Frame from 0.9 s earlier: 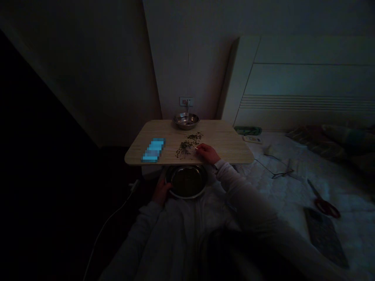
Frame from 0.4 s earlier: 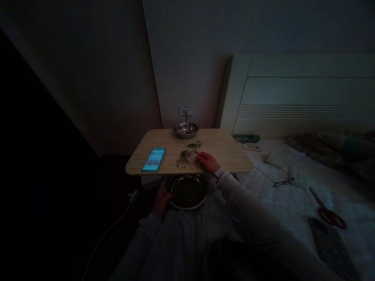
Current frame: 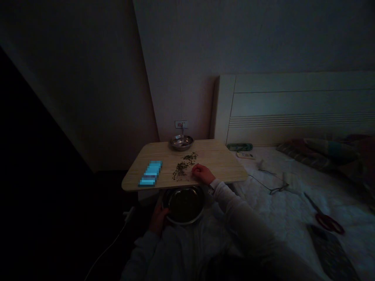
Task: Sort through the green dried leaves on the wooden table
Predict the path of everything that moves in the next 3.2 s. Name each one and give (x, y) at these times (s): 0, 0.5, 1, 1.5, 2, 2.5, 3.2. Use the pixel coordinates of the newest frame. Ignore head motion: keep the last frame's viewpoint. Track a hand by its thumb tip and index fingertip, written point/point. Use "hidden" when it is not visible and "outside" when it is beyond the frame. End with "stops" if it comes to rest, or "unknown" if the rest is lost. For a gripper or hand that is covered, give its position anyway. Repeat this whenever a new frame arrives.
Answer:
clear plastic scraper: (188, 171) (186, 174) (186, 173) (187, 171) (188, 170) (191, 167) (176, 166)
right hand: (192, 174)/(193, 172) (191, 176)/(191, 174) (190, 173)/(191, 171) (191, 172)/(190, 170) (191, 170)/(192, 169) (196, 167)/(197, 165) (184, 168)/(182, 166)

